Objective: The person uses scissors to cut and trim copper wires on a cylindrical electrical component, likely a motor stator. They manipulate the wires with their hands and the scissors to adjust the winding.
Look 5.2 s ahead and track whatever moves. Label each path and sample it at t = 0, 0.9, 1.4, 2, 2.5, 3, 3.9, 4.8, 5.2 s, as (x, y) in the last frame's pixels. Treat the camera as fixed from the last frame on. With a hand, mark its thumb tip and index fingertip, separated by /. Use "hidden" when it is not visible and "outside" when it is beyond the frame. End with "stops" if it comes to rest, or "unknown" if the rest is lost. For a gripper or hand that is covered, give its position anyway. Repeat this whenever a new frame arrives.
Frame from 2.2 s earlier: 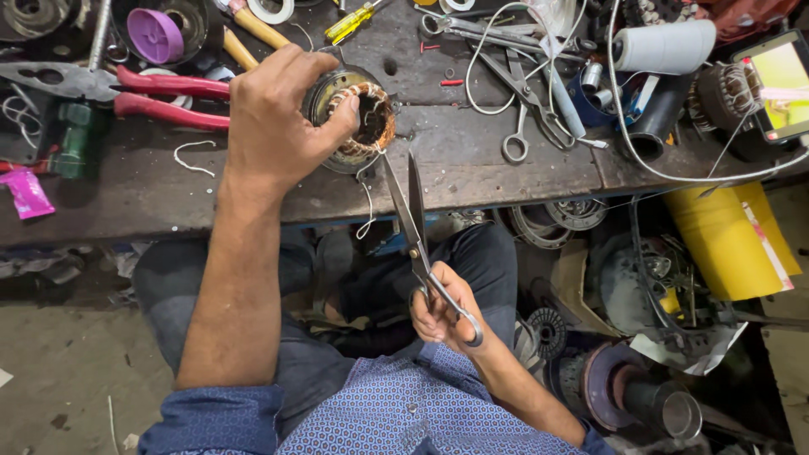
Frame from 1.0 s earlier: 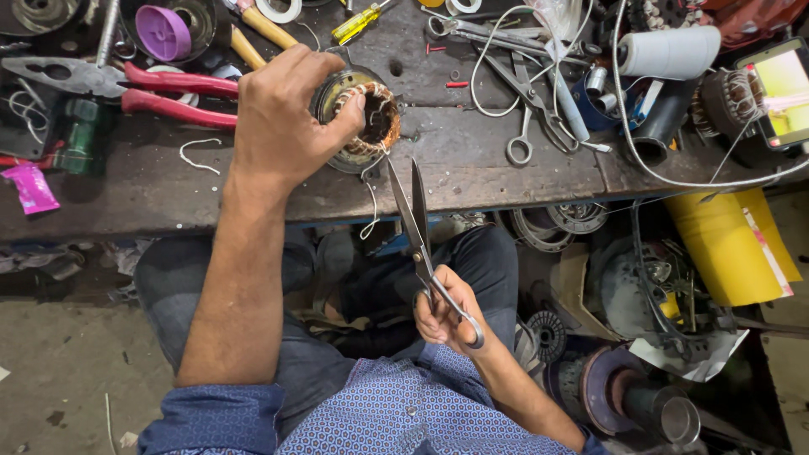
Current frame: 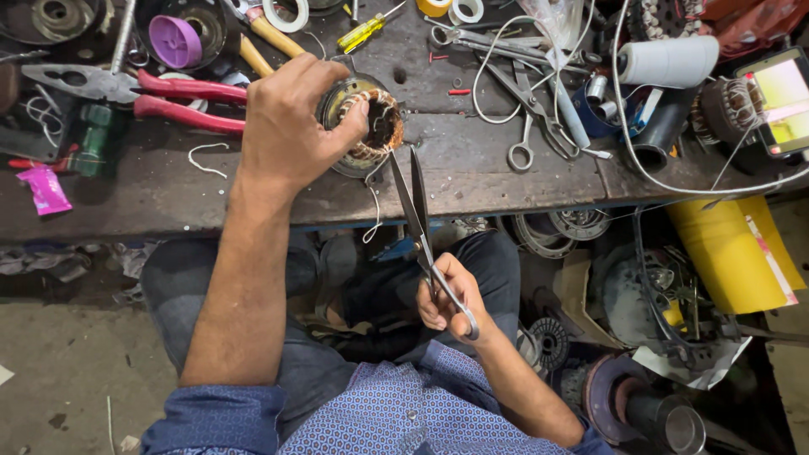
large metal scissors: (421, 243) (434, 222) (430, 233) (420, 232) (429, 224) (429, 202) (431, 219) (428, 236) (425, 227)
copper-wound motor stator with white lacing: (360, 125) (379, 133) (376, 131) (377, 142) (379, 140) (380, 120) (378, 142) (372, 142) (370, 142)
left hand: (360, 103)/(342, 75) (370, 115)/(354, 87) (372, 122)/(359, 86) (367, 113)/(357, 98) (369, 118)/(361, 93) (369, 103)/(351, 83) (359, 135)/(369, 58) (350, 133)/(373, 88) (350, 124)/(367, 82)
right hand: (466, 324)/(437, 283) (448, 310)/(451, 262) (458, 315)/(418, 289) (457, 310)/(428, 292) (451, 303)/(432, 282) (475, 275)/(425, 269) (431, 301)/(435, 272) (438, 322)/(430, 286) (450, 305)/(426, 283)

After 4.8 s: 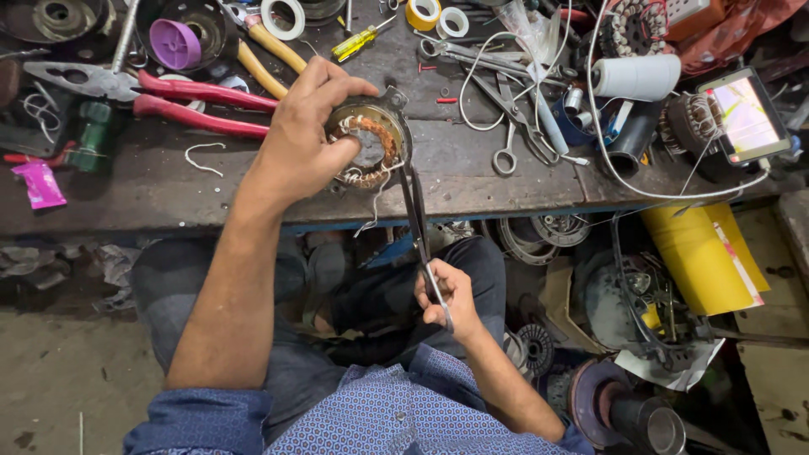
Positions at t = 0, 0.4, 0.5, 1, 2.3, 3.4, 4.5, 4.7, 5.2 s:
large metal scissors: (420, 238) (416, 230) (418, 230) (445, 229) (403, 53) stops
copper-wound motor stator with white lacing: (368, 144) (365, 145) (364, 143) (369, 135) (390, 129) (374, 125) stops
left hand: (347, 137)/(368, 94) (347, 129)/(362, 89) (347, 129)/(359, 88) (370, 117)/(371, 86) (396, 114)/(387, 100) (363, 71)/(359, 65) (340, 60)/(334, 56) (354, 67)/(332, 38) (372, 101)/(365, 93)
right hand: (431, 320)/(423, 288) (442, 302)/(419, 283) (449, 295)/(421, 283) (455, 281)/(439, 276) (402, 4)/outside (391, 42)/(408, 37) (407, 117)/(406, 115) (410, 125)/(407, 119) (405, 131)/(408, 125)

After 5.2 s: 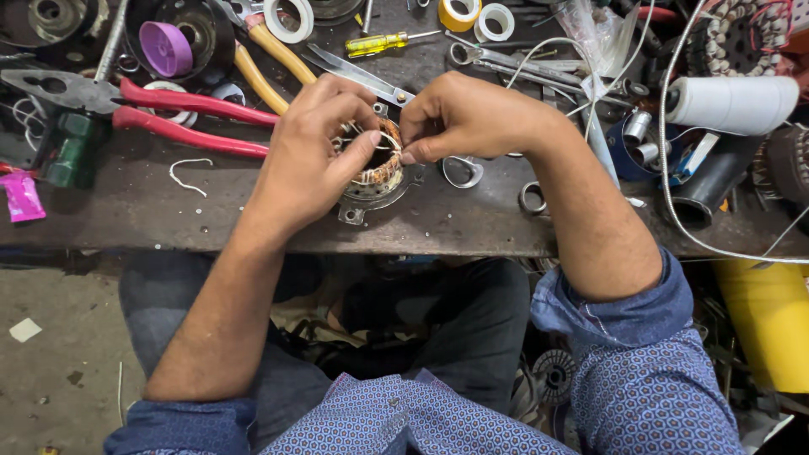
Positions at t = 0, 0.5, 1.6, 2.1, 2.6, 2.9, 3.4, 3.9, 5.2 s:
copper-wound motor stator with white lacing: (365, 162) (367, 160) (347, 133) stops
left hand: (370, 132)/(363, 123) (349, 102)/(321, 83) (365, 116)/(314, 74) (348, 91)/(315, 77) (348, 92)/(315, 78) (346, 89)/(314, 78) (345, 89)/(315, 73) (325, 75)/(311, 73) (333, 85)/(314, 86)
right hand: (409, 164)/(416, 154) (412, 156)/(413, 147) (398, 140)/(394, 130) (403, 140)/(391, 124) (408, 133)/(396, 124) (408, 136)/(399, 126) (396, 133)/(386, 109) (401, 150)/(398, 134) (394, 142)/(391, 131)

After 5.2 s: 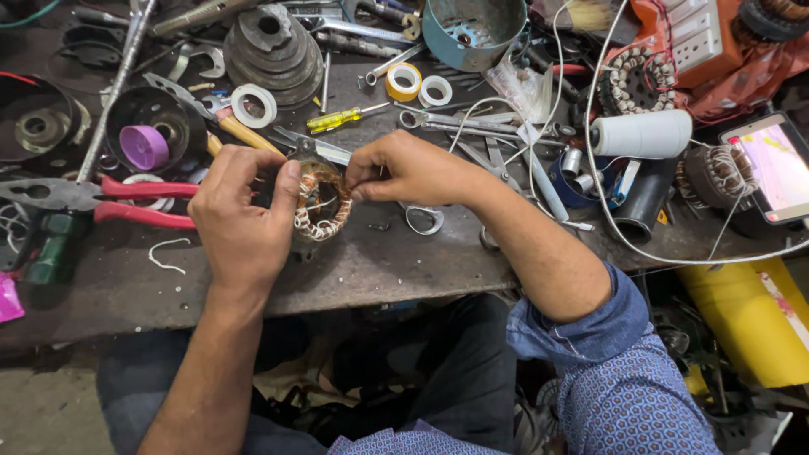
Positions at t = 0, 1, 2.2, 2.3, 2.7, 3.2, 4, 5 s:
copper-wound motor stator with white lacing: (316, 202) (322, 211) (321, 215) (322, 215) (324, 216) (330, 230) (331, 229) (337, 220)
left hand: (295, 161)/(278, 164) (327, 197)/(287, 146) (320, 194)/(290, 155) (321, 194)/(290, 156) (323, 193)/(292, 158) (326, 199)/(304, 168) (352, 236)/(351, 214) (359, 235)/(362, 212)
right hand: (357, 199)/(354, 189) (372, 215)/(377, 215) (367, 231)/(370, 236) (370, 227)/(373, 236) (367, 231)/(377, 236) (373, 240)/(382, 240) (357, 165)/(368, 185) (362, 174)/(378, 189)

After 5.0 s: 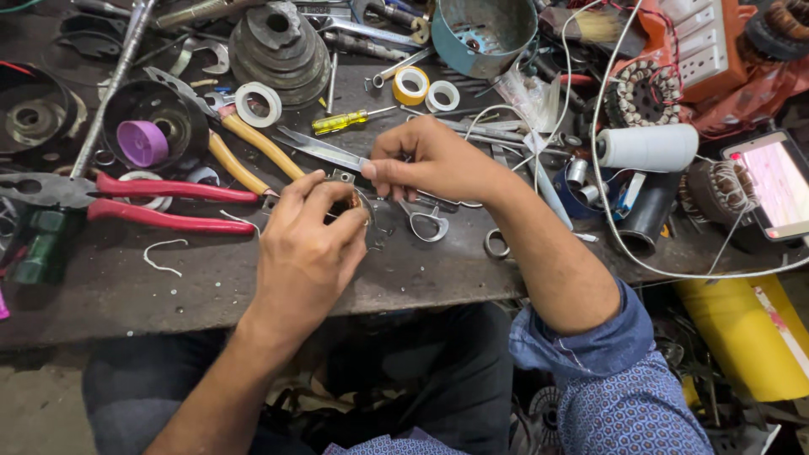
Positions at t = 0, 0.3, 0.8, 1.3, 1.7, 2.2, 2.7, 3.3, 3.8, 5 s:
copper-wound motor stator with white lacing: (339, 217) (351, 228) (344, 235) (338, 235) (337, 235) (320, 210) (320, 212) (325, 211) (338, 216) (344, 223)
left hand: (361, 234)/(365, 211) (370, 249)/(371, 232) (330, 205)/(315, 188) (328, 199)/(300, 181) (330, 213)/(280, 194) (314, 193)/(269, 165) (309, 189)/(266, 168) (308, 186)/(273, 183) (321, 193)/(288, 204) (368, 234)/(366, 204)
right hand: (366, 171)/(381, 188) (368, 175)/(378, 189) (377, 181)/(386, 193) (369, 176)/(380, 190) (368, 181)/(376, 193) (373, 184)/(383, 197) (361, 237)/(370, 237) (373, 236)/(380, 215) (381, 219)/(381, 212) (413, 74)/(432, 88)

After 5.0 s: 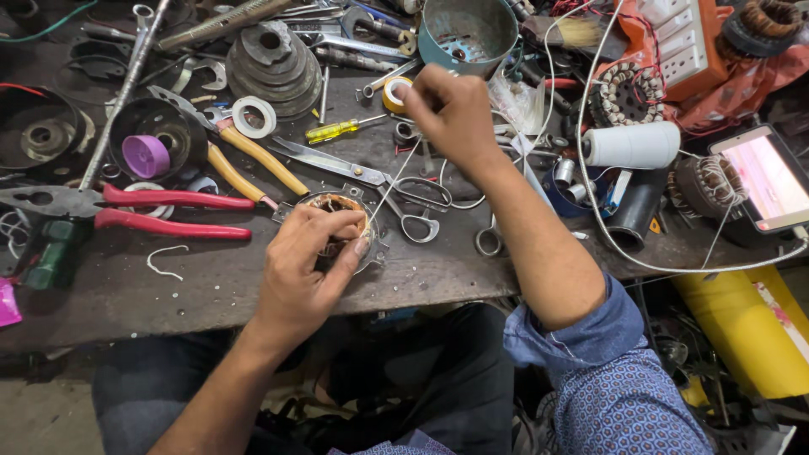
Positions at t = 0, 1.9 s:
right hand: (401, 87)/(421, 99) (381, 113)/(403, 115)

